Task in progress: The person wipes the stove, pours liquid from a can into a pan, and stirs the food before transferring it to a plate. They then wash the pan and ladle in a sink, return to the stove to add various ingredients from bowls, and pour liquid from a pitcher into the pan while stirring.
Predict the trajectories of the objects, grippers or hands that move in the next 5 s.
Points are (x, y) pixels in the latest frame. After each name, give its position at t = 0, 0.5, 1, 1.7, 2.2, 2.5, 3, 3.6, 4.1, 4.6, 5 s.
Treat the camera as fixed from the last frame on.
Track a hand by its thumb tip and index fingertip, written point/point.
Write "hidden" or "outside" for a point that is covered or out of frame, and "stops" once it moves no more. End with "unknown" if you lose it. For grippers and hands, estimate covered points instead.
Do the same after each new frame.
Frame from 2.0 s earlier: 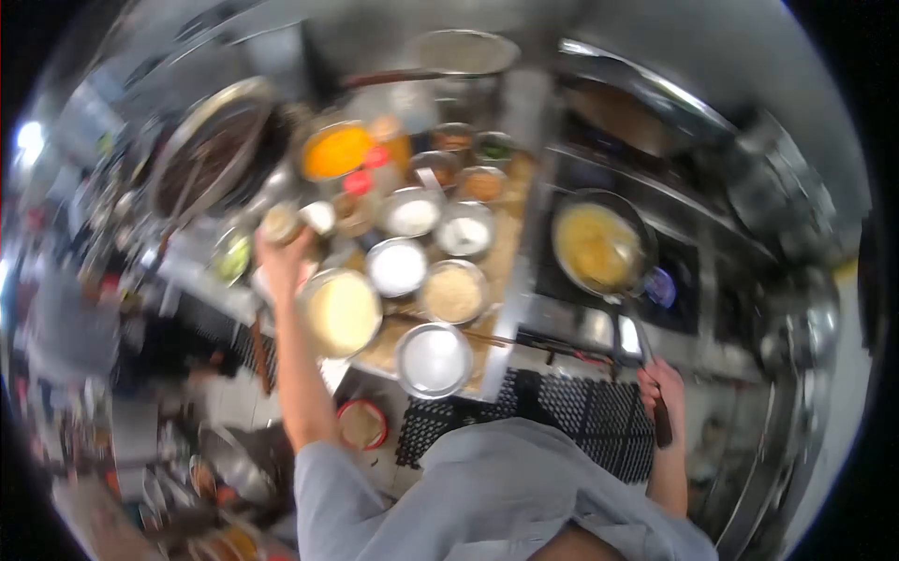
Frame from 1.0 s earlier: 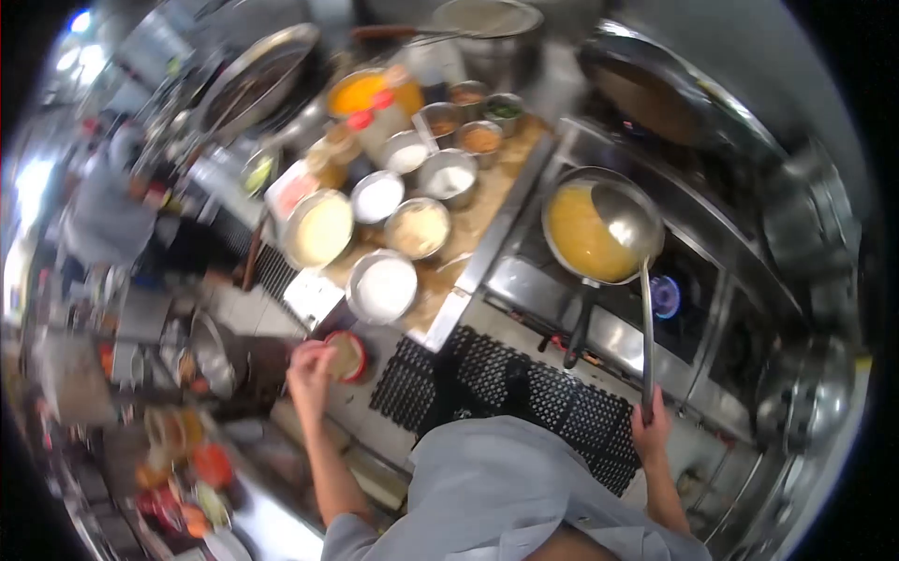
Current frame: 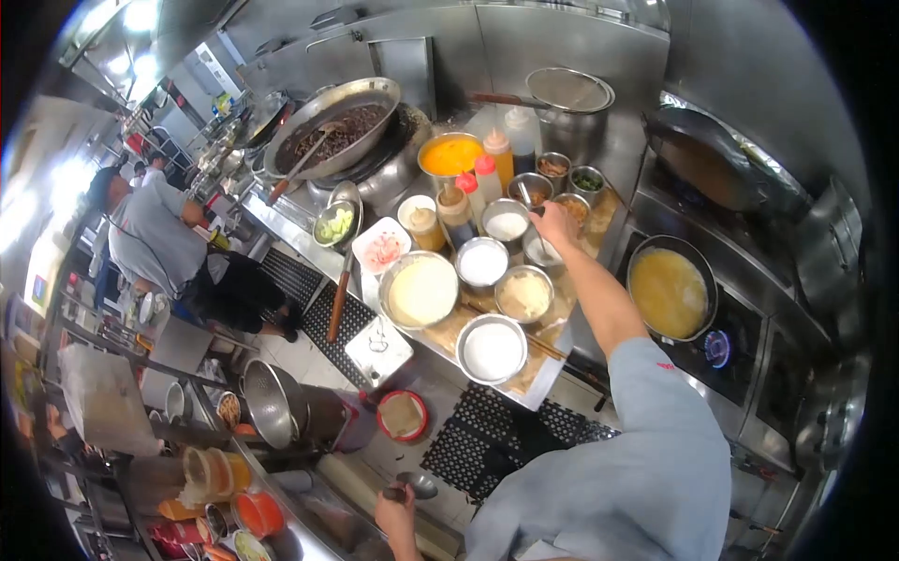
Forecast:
long-handled steel ladle: (412, 487) (367, 445) (339, 341) (387, 295) (380, 298) (402, 284) (385, 289) (394, 287) (404, 285) (403, 286) (415, 283)
small metal seasoning spoon: (534, 213) (579, 257) (516, 248) (525, 228) (527, 243) (550, 237) (514, 246) (546, 245) (547, 295) (556, 298) (575, 284)
left hand: (408, 492)/(399, 490) (306, 473)/(311, 474) (245, 421)/(254, 414) (310, 341)/(319, 338) (307, 343)/(315, 341) (321, 330)/(330, 328) (302, 337)/(311, 336) (315, 330)/(324, 329) (317, 326)/(325, 323) (318, 329)/(327, 325) (329, 322)/(339, 321)
right hand: (532, 211)/(542, 211) (593, 260)/(592, 257) (525, 237)/(523, 243) (533, 222)/(530, 227) (537, 231)/(534, 236) (547, 229)/(545, 234) (519, 238)/(520, 241) (541, 238)/(539, 241) (554, 284)/(550, 292) (569, 286)/(563, 292) (588, 272)/(581, 279)

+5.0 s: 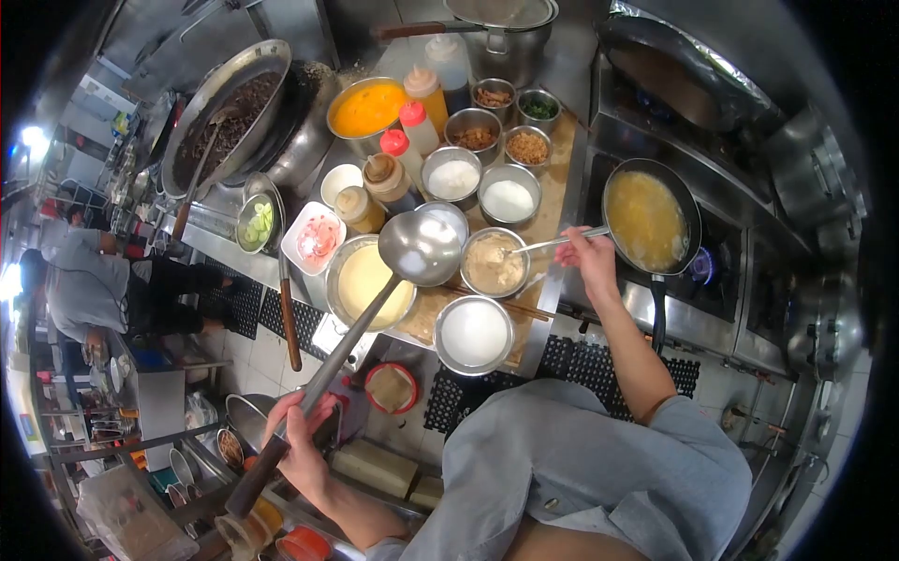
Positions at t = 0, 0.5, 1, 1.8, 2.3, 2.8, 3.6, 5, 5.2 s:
long-handled steel ladle: (368, 314) (363, 319) (365, 318) (387, 294) (395, 289) (399, 292) (424, 312) (699, 293) (703, 279)
small metal seasoning spoon: (553, 241) (527, 250) (550, 246) (539, 190) (554, 186) (538, 190) (481, 163) (488, 166) (488, 166)
left hand: (288, 406)/(298, 392) (287, 408)/(297, 395) (290, 409)/(297, 395) (300, 399)/(306, 384) (313, 381)/(320, 368) (318, 387)/(325, 374) (352, 448)/(352, 429) (543, 449)/(537, 447) (551, 457)/(541, 455)
right hand: (569, 229)/(562, 237) (538, 238)/(534, 245) (564, 234)/(558, 242) (548, 180)/(543, 186) (574, 174)/(567, 180) (553, 175)/(547, 184) (475, 155)/(486, 157) (707, 331)/(698, 326) (707, 324)/(711, 302)

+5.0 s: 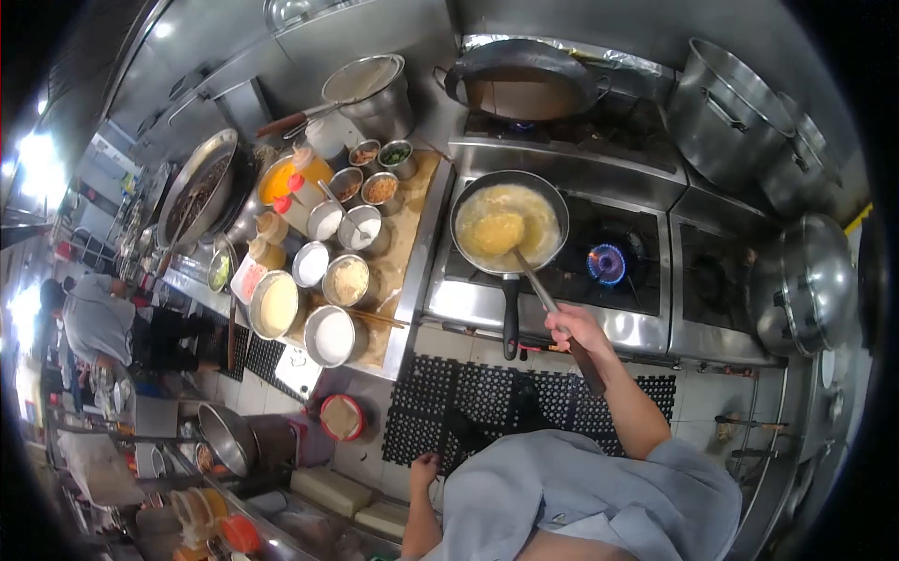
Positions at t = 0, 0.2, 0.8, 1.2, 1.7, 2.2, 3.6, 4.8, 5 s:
long-handled steel ladle: (531, 276) (560, 266) (536, 280) (566, 249) (555, 259) (540, 261) (554, 237) (567, 233) (545, 256)
left hand: (438, 458)/(436, 458) (452, 469)/(447, 469) (416, 445)/(417, 445) (347, 341)/(332, 318) (347, 340)/(337, 318) (349, 347)/(338, 319) (350, 342)/(336, 317) (345, 327)/(341, 328) (347, 330)/(344, 318)
right hand: (552, 315)/(544, 313) (578, 313)/(582, 290) (567, 314)/(558, 313) (586, 329)/(584, 296) (568, 333)/(574, 300) (551, 313)/(551, 296) (561, 291)/(566, 267) (580, 313)/(586, 287) (554, 308)/(553, 295)

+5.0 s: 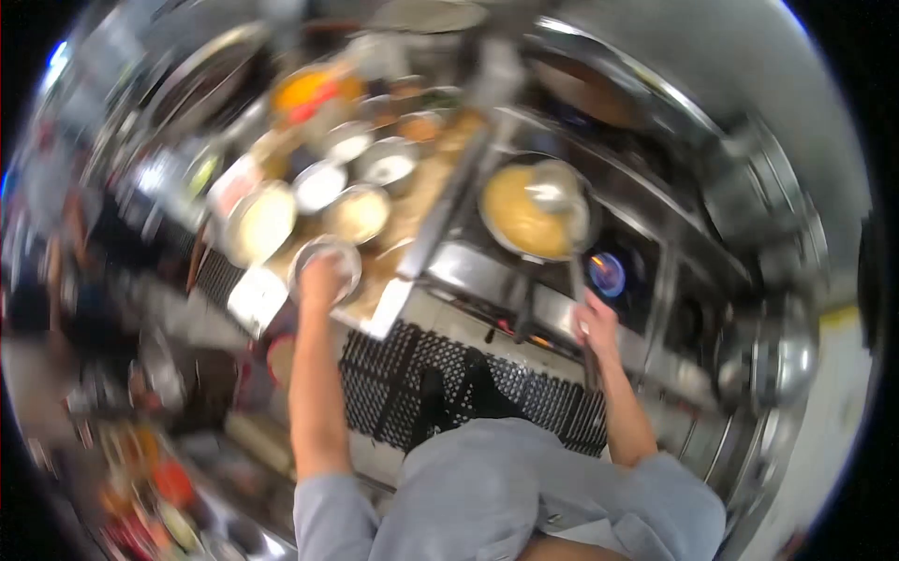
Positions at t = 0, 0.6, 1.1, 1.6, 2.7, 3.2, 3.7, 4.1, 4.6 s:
long-handled steel ladle: (575, 252) (551, 250) stops
left hand: (342, 274)/(340, 259) (337, 273)/(336, 263) (336, 276)/(333, 263) (336, 278)/(336, 267) (341, 294)/(338, 257) (335, 292)/(332, 266) (331, 284)/(330, 271) (347, 282)/(344, 256) (345, 280)/(347, 267)
right hand: (579, 306)/(577, 293) (551, 347)/(550, 343) (552, 345)/(543, 346) (578, 360)/(568, 363) (583, 359)/(575, 358) (577, 372)/(569, 370) (573, 372)/(566, 372) (588, 363)/(580, 362) (578, 302)/(561, 300)

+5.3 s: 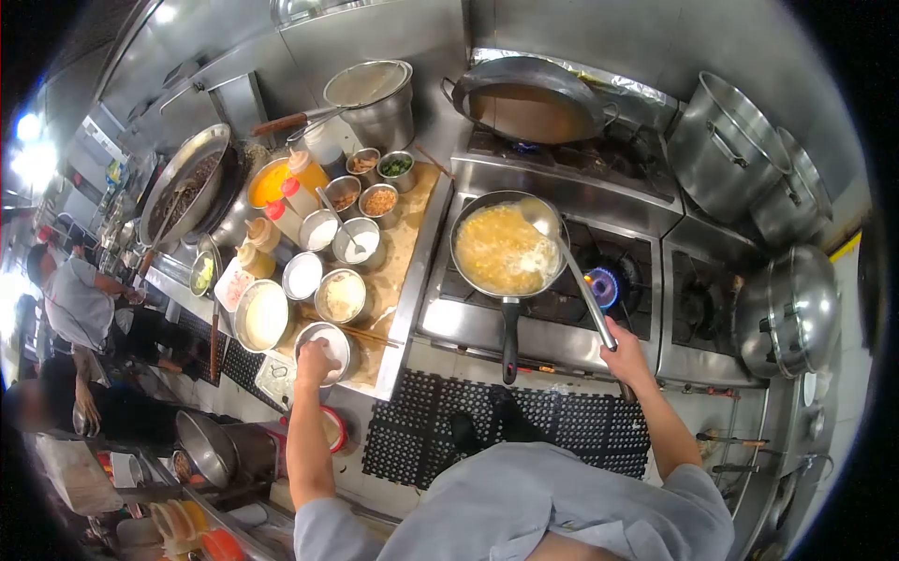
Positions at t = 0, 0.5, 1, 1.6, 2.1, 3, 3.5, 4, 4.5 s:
long-handled steel ladle: (573, 266) (551, 311) (580, 288) (572, 286) (573, 288) (565, 293) stops
left hand: (335, 364)/(328, 344) (337, 368)/(325, 353) (327, 353)/(327, 355) (336, 351)/(337, 340) (340, 356)/(333, 340) (326, 350)/(331, 343) (340, 366)/(333, 347) (328, 348)/(332, 348) (302, 364)/(294, 368)
right hand: (604, 345)/(607, 313) (591, 360)/(582, 348) (616, 360)/(608, 338) (615, 367)/(608, 356) (614, 367)/(606, 343) (607, 377)/(601, 343) (592, 371)/(588, 337) (592, 377)/(593, 344) (584, 368)/(586, 339)

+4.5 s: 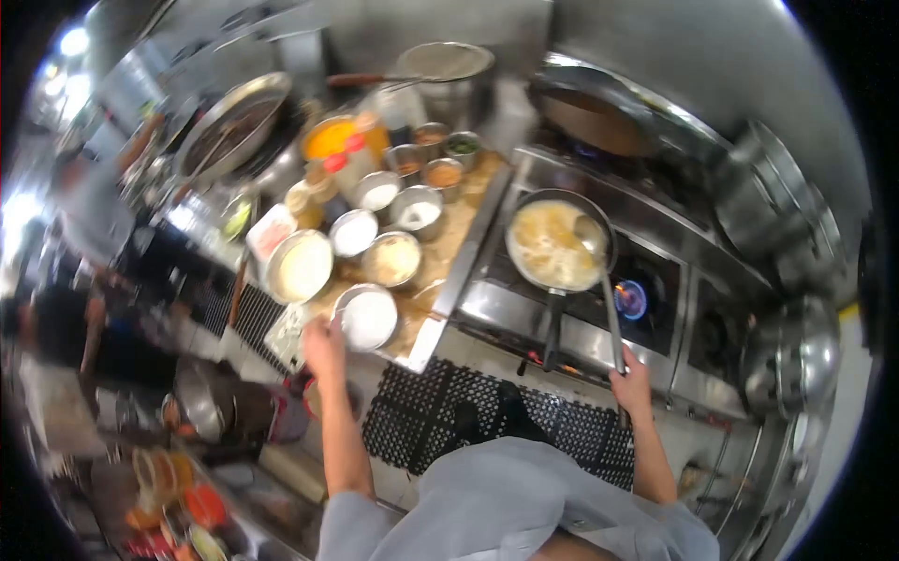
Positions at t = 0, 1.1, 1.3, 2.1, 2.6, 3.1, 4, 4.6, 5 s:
long-handled steel ladle: (608, 295) (638, 258) (641, 271) (635, 255) (641, 285) (626, 281) (634, 287) (628, 257) (636, 274)
steel bowl of white starch slurry: (365, 317) (446, 280) (486, 246) (527, 200) (526, 186) (518, 186) (522, 182) stops
left hand: (341, 321)/(331, 324) (417, 294)/(414, 313) (458, 253)/(452, 271) (505, 191)/(498, 204) (504, 173)/(495, 184) (496, 172)/(486, 182) (500, 167)/(489, 177) stops
right hand: (619, 366)/(625, 339) (660, 326)/(655, 298) (670, 339)/(665, 311) (659, 319)/(649, 296) (673, 354)/(663, 328) (657, 329)/(649, 324) (669, 347)/(656, 331) (654, 311)/(642, 292) (666, 340)/(662, 310)

